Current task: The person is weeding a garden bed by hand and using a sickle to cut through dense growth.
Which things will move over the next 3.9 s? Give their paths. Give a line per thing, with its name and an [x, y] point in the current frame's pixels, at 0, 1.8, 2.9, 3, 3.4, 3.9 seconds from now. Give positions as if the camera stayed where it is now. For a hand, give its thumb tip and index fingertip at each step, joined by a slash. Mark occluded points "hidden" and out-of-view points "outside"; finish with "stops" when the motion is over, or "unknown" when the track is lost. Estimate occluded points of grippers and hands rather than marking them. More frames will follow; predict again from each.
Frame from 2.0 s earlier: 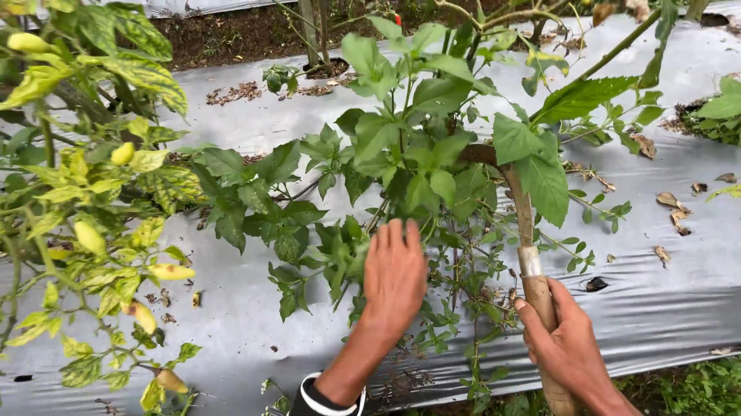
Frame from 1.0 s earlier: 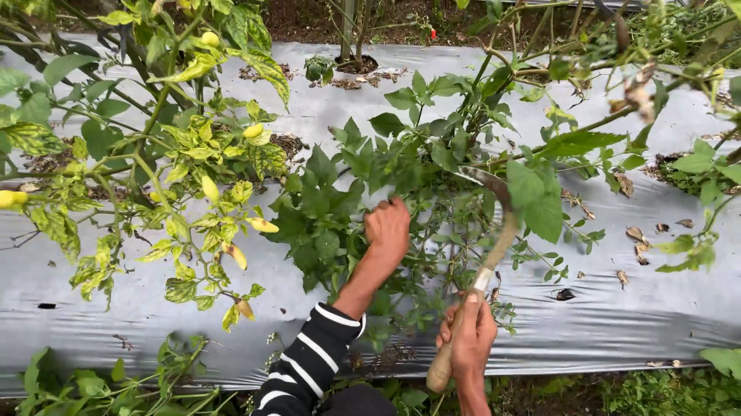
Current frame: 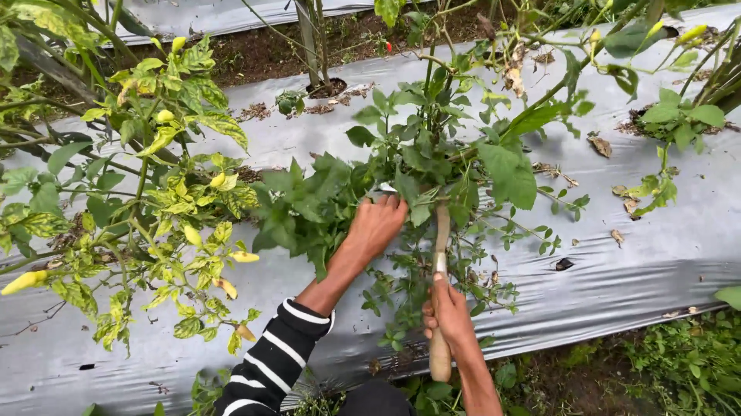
sickle with wooden handle: [440, 257] [430, 245] [488, 295] [487, 286] [453, 259] [439, 230]
bunch of dark leafy weeds: [318, 208] [311, 265] [355, 276] [372, 287] stops
left hand: [391, 215]/[395, 203] [355, 232]/[368, 215] [431, 296]/[414, 270] [435, 278]/[424, 234] [411, 175]/[398, 168] [398, 196]/[404, 202]
right hand: [436, 278]/[429, 298] [425, 267]/[420, 283] [478, 327]/[471, 344] [476, 315]/[471, 328] [442, 287]/[446, 294] [434, 259]/[441, 265]

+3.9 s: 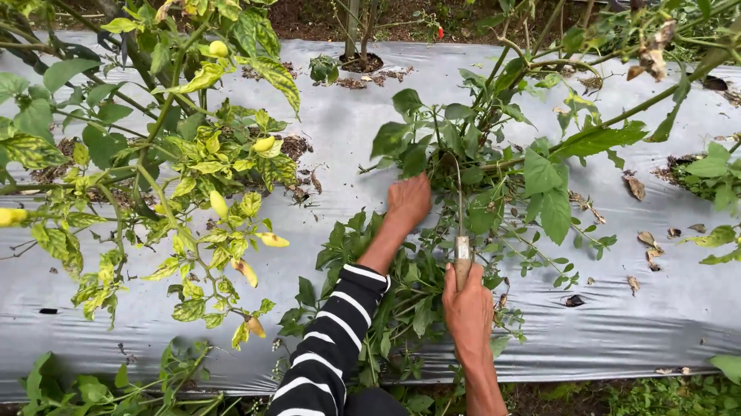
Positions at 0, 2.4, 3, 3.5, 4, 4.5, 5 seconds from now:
sickle with wooden handle: [462, 243] [478, 285] [486, 291] [487, 291] [485, 289] [480, 293] [459, 254]
long leafy weed stem: hidden hidden hidden hidden hidden [343, 149] [321, 231]
left hand: [419, 195]/[425, 202] [425, 182]/[428, 171] [438, 170]/[426, 158] [412, 170]/[412, 166] [432, 151]/[431, 165] [407, 191]/[408, 192] [411, 208]/[408, 194]
right hand: [451, 271]/[456, 279] [461, 306]/[454, 315] [469, 310]/[459, 318] [471, 309]/[461, 318] [467, 309]/[459, 316] [463, 312]/[454, 319] [451, 269]/[439, 287]

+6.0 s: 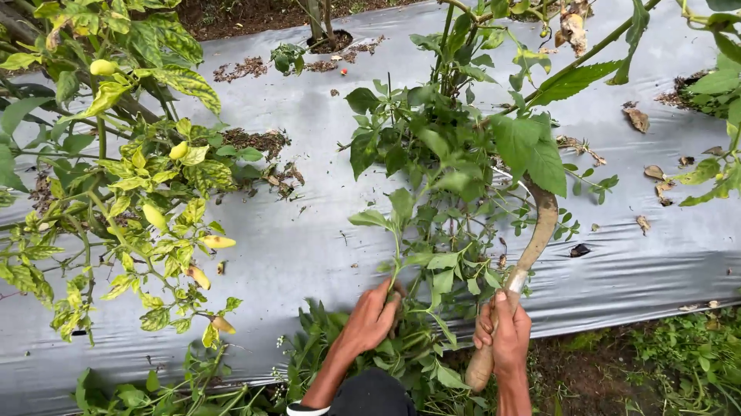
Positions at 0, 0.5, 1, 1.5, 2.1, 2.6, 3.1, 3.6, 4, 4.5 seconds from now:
sickle with wooden handle: [519, 275] [536, 278] [536, 276] [543, 277] [457, 289] [516, 342] [553, 320] [552, 312] [522, 260] [501, 274]
bunch of dark leafy weeds: [370, 347] [413, 355] stops
bunch of small-leaved weeds: [457, 237] [457, 237] [473, 236] [459, 251] [408, 255] [440, 300] [458, 277] stops
broad-leaved weed: [527, 141] [527, 141] [527, 141] [527, 141] [527, 141] [527, 141] [527, 141] [549, 176] [457, 201] [465, 203]
left hand: [397, 298]/[404, 302] [453, 200]/[412, 185] [476, 190]/[437, 171] [445, 187]/[446, 184] [406, 277]/[393, 277] [410, 320]/[403, 310] [453, 203]/[448, 157] [444, 182]/[475, 153] [450, 183]/[453, 173] [457, 208]/[452, 193]
right hand: [498, 297]/[491, 308] [509, 296]/[504, 309] [505, 297]/[504, 311] [509, 299]/[512, 315] [448, 314]/[450, 337] [505, 365]/[509, 391] [534, 337]/[523, 359] [535, 328]/[523, 348] [517, 276]/[494, 293] [494, 289]/[478, 308]

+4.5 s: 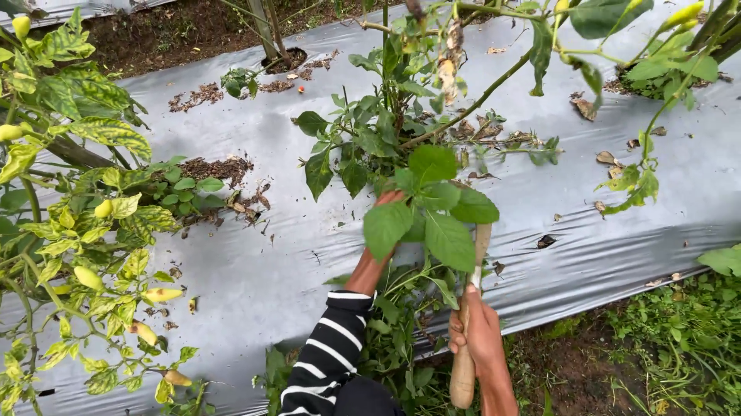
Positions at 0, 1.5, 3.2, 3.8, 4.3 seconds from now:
sickle with wooden handle: [476, 273] [547, 281] [431, 225] [415, 225] [413, 216]
broad-leaved weed: [432, 208] [477, 248] stops
left hand: [428, 211]/[422, 197] [433, 200]/[439, 190] [365, 182]/[365, 175] [383, 196]/[375, 193] [381, 198]/[377, 195]
right hand: [471, 288]/[457, 309] [536, 299]/[517, 313] [430, 247]/[438, 262] [406, 233]/[417, 254] [407, 239]/[413, 263]

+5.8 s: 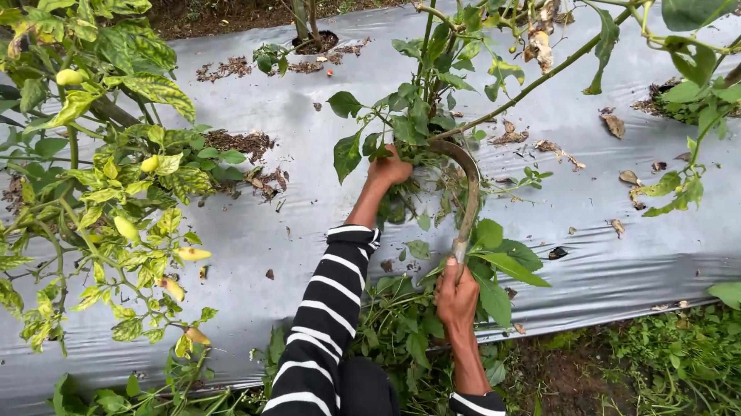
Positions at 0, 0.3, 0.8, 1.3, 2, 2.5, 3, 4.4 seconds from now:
sickle with wooden handle: [460, 245] [459, 246] [435, 219] [435, 229] [445, 245] [434, 238] [447, 278] [501, 276]
small weed clump with roots: [415, 187] [414, 186] [409, 191] [408, 190] [412, 189] [416, 194] [416, 206] [440, 242]
left hand: [407, 156]/[403, 174] [400, 172]/[397, 170] [399, 162]/[394, 167] [399, 179]/[391, 173] [396, 190]/[396, 189] [409, 197]/[403, 191] [390, 212]/[405, 208] [415, 156]/[414, 158]
right hand: [452, 263]/[442, 283] [450, 263]/[439, 282] [429, 236]/[426, 260] [429, 243]/[418, 265] [439, 259]/[422, 277] [440, 247]/[421, 275] [455, 294]/[437, 318] [501, 291]/[476, 307]

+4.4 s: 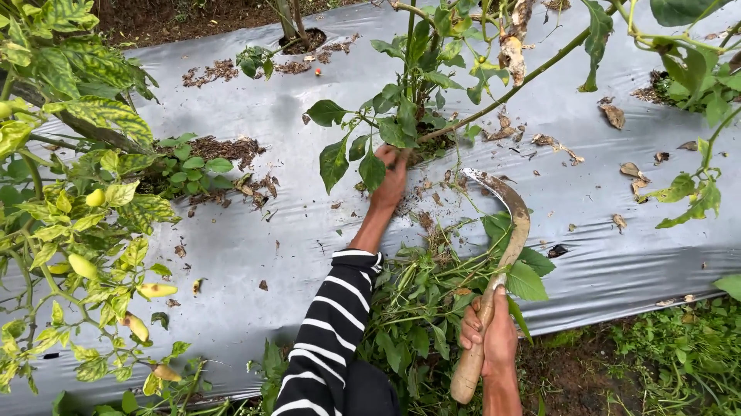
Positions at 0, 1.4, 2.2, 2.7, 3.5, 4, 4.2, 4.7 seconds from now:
sickle with wooden handle: [500, 275] [495, 277] [504, 271] [498, 273] [491, 209] [473, 201] [487, 217] [491, 216]
left hand: [407, 154]/[407, 156] [378, 139]/[385, 142] [445, 148]/[435, 158] [443, 146]/[441, 147] [399, 186]/[390, 189] [438, 175]/[440, 163] [435, 159]/[436, 142] [439, 158]/[436, 165]
right hand: [501, 291]/[475, 308] [496, 289]/[471, 305] [504, 287]/[481, 305] [499, 285]/[477, 303] [488, 224]/[470, 244] [472, 217]/[459, 236] [483, 228]/[467, 247] [487, 229]/[469, 247]

